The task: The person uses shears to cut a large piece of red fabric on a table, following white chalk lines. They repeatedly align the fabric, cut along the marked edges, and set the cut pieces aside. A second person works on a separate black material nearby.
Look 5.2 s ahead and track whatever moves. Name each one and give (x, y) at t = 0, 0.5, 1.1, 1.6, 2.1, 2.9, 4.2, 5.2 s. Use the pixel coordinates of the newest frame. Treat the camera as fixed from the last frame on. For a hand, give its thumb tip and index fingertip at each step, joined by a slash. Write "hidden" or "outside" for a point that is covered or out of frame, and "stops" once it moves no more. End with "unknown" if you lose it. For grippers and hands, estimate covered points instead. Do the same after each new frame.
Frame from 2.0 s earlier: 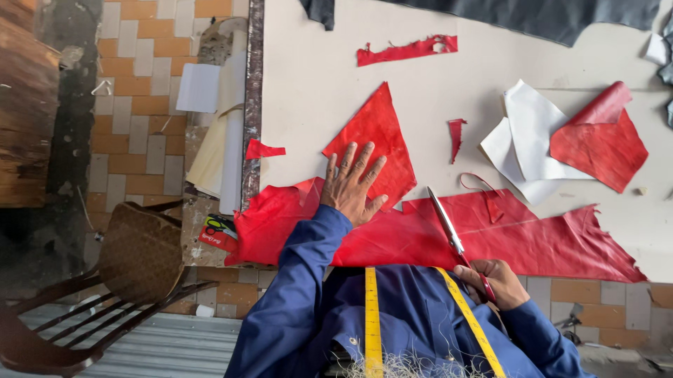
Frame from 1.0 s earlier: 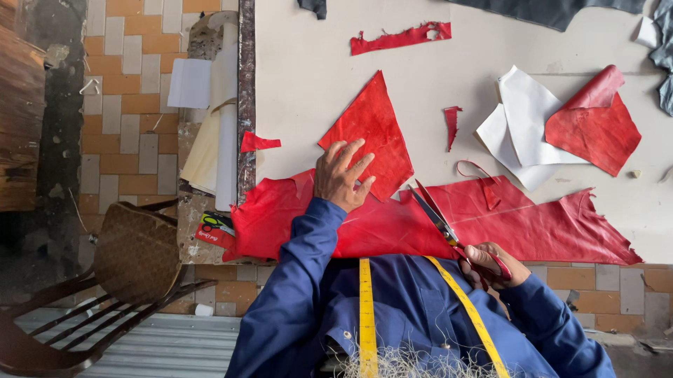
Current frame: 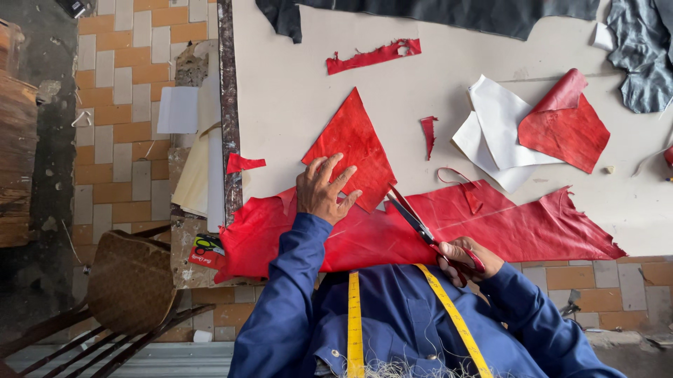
red-handled shears: (429, 237) (427, 230) (405, 198) (404, 189) (602, 176) hidden outside outside
large red leather sheet: (405, 233) (405, 233) (405, 233) (405, 233) (405, 233) (405, 233) (405, 233) (364, 219)
kite-shaped red leather piece: (352, 145) (349, 147) (349, 143) (350, 136) (345, 140) (343, 142) (483, 196) outside
red leather template piece: (565, 126) (565, 126) (565, 126) (565, 126) (565, 126) (565, 126) (565, 126) (525, 106)
left hand: (360, 192)/(353, 167) (384, 195)/(379, 181) (375, 189)/(375, 180) (378, 184)/(377, 175) (382, 191)/(383, 184) (389, 201)/(390, 193) (461, 226)/(461, 216) (390, 207)/(361, 191)
right hand: (441, 242)/(446, 266) (441, 241)/(447, 264) (397, 213)/(417, 236) (395, 206)/(410, 229) (566, 199)/(560, 207) outside (555, 211)/(551, 199) (604, 145)/(597, 128)

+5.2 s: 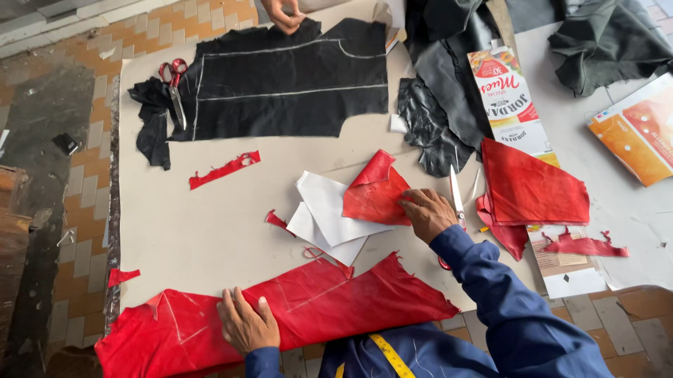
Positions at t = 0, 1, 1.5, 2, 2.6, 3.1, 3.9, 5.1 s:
large red leather sheet: (294, 313) (322, 313) (325, 337) (335, 293) (325, 363) (339, 288) (343, 279) (322, 309)
red leather template piece: (376, 193) (449, 324) outside (499, 273) (474, 369) hidden hidden (264, 288)
left hand: (263, 297)/(236, 288) (169, 309)/(154, 306) (76, 330)/(56, 337) (208, 259)/(200, 255) outside (180, 218)/(179, 203) (215, 253)/(198, 247) (200, 247)/(192, 231)
right hand: (411, 214)/(402, 204) (415, 278)/(445, 256) (476, 305)/(489, 302) (464, 243)/(478, 244) (438, 342)/(439, 328) (486, 254)/(498, 246) (471, 228)/(481, 226) (296, 289)/(306, 285)

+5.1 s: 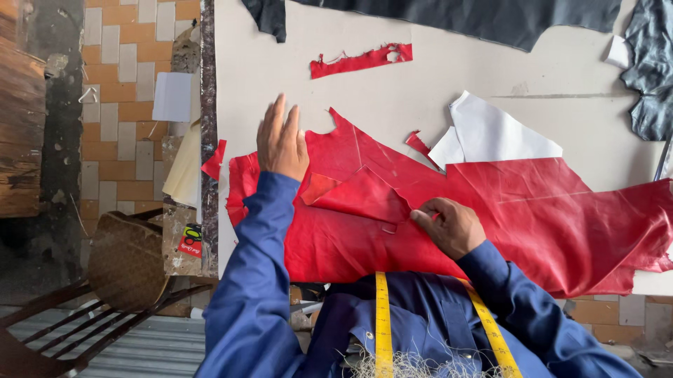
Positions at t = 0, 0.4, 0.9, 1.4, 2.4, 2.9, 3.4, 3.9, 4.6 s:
red leather template piece: (360, 195) (421, 193) (432, 197) (445, 187) (386, 188) (401, 191) (417, 191) (400, 168) (412, 163)
left hand: (308, 132)/(302, 107) (337, 199)/(329, 178) (371, 200)/(370, 183) (385, 182)/(384, 176) (365, 198)/(360, 168) (383, 197)/(376, 169) (354, 197)/(343, 175) (333, 208)/(326, 191) (369, 174)/(393, 154)
right hand: (418, 217)/(427, 214) (476, 205)/(478, 194) (476, 219)/(481, 211) (490, 221)/(490, 213) (449, 224)/(430, 206) (453, 231)/(452, 211) (477, 240)/(481, 218) (431, 206)/(420, 182) (449, 195)/(444, 179)

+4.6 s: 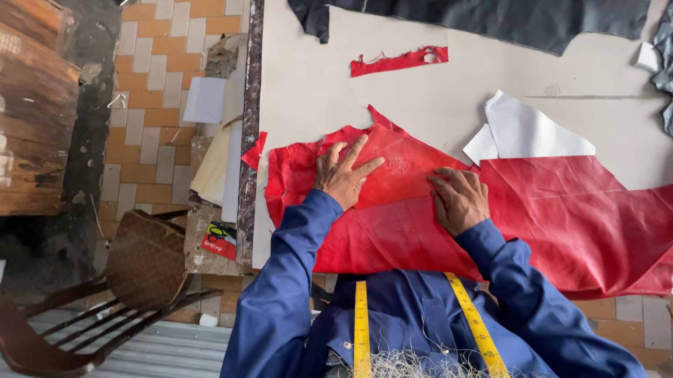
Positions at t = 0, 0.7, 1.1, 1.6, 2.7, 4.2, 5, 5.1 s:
large red leather sheet: (421, 226) (421, 226) (421, 226) (421, 226) (421, 226) (397, 196) (360, 243) (302, 255)
red leather template piece: (397, 168) (401, 164) (407, 159) (338, 147) (338, 147) (338, 147) (366, 194) (364, 233)
white pattern pieces: (524, 131) (524, 131) (524, 131) (524, 131) (449, 125) hidden hidden hidden
left hand: (359, 180)/(380, 160) (359, 173)/(365, 154) (364, 168)/(370, 150) (260, 209)/(250, 197) (259, 266)/(253, 257) (281, 246)/(272, 237) (254, 220)/(255, 202) (239, 210)/(242, 188)
right hand: (433, 195)/(428, 180) (454, 190)/(450, 174) (459, 186)/(456, 170) (441, 157)/(442, 137) (467, 124)/(483, 101) (508, 122)/(520, 105) (405, 215)/(391, 186) (412, 267)/(391, 208)

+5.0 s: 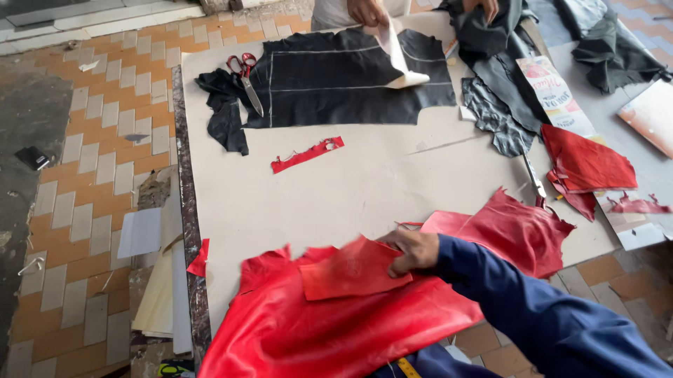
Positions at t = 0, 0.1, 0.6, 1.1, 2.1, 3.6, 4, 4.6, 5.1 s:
large red leather sheet: (363, 313) (318, 334) (301, 243) (306, 261) (279, 238) stops
red leather template piece: (352, 270) (365, 298) (371, 184) (368, 210) (368, 211) (371, 213) (368, 223) (374, 229) (374, 229)
thin looped red leather scrap: (410, 225) (410, 225) hidden hidden (425, 222) (540, 227) (547, 204) stops
left hand: (244, 339)/(241, 320) (232, 327)/(231, 304) (185, 196)/(176, 173) (292, 221)/(287, 198) (384, 229)/(377, 199) (385, 230)/(380, 198) (381, 231)/(368, 197) (382, 233)/(373, 199) (381, 235)/(373, 202)
right hand: (390, 276)/(369, 257) (415, 310)/(378, 271) (413, 227)/(413, 181) (398, 241)/(413, 215) (434, 228)/(438, 226) (467, 246)/(478, 251) (453, 101)/(453, 106) (464, 82)/(468, 82) (458, 74)/(463, 75)

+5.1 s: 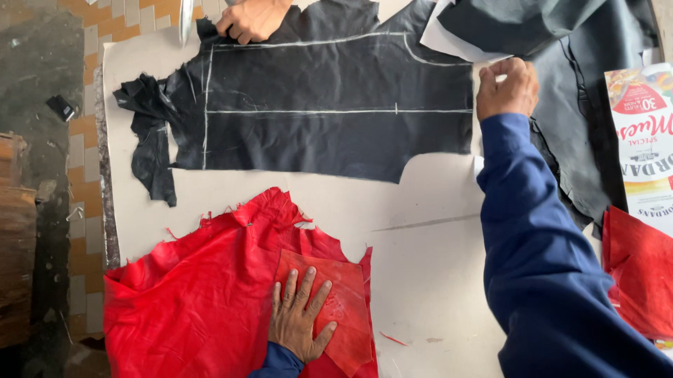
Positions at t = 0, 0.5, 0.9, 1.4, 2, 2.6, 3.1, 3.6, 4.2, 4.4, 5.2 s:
red-handled shears: hidden hidden hidden hidden hidden hidden hidden (541, 360) outside outside outside
red leather template piece: (331, 305) (329, 305) (330, 309) (329, 305) (326, 310) (328, 309) (325, 306) (321, 315) (315, 314) (312, 317) (321, 310)
tailor's chalk: (473, 70) (461, 66) (441, 95) (403, 107) (402, 109) (388, 102) (433, 149) (491, 180) stops
left hand: (333, 320)/(326, 279) (332, 321)/(324, 282) (333, 323)/(325, 283) (331, 322)/(324, 282) (330, 325)/(325, 286) (330, 325)/(323, 285) (328, 324)/(322, 286) (325, 330)/(317, 291) (332, 347)/(325, 305) (338, 352)/(332, 307) (347, 348)/(341, 302)
right hand: (478, 73)/(486, 75) (466, 80)/(474, 60) (436, 94)/(446, 87) (404, 106)/(406, 99) (405, 109)/(405, 103) (390, 99)/(392, 92) (436, 153)/(440, 144) (519, 322)/(525, 308) (539, 352)/(560, 355) (537, 353)/(559, 353) (542, 345)/(564, 346)

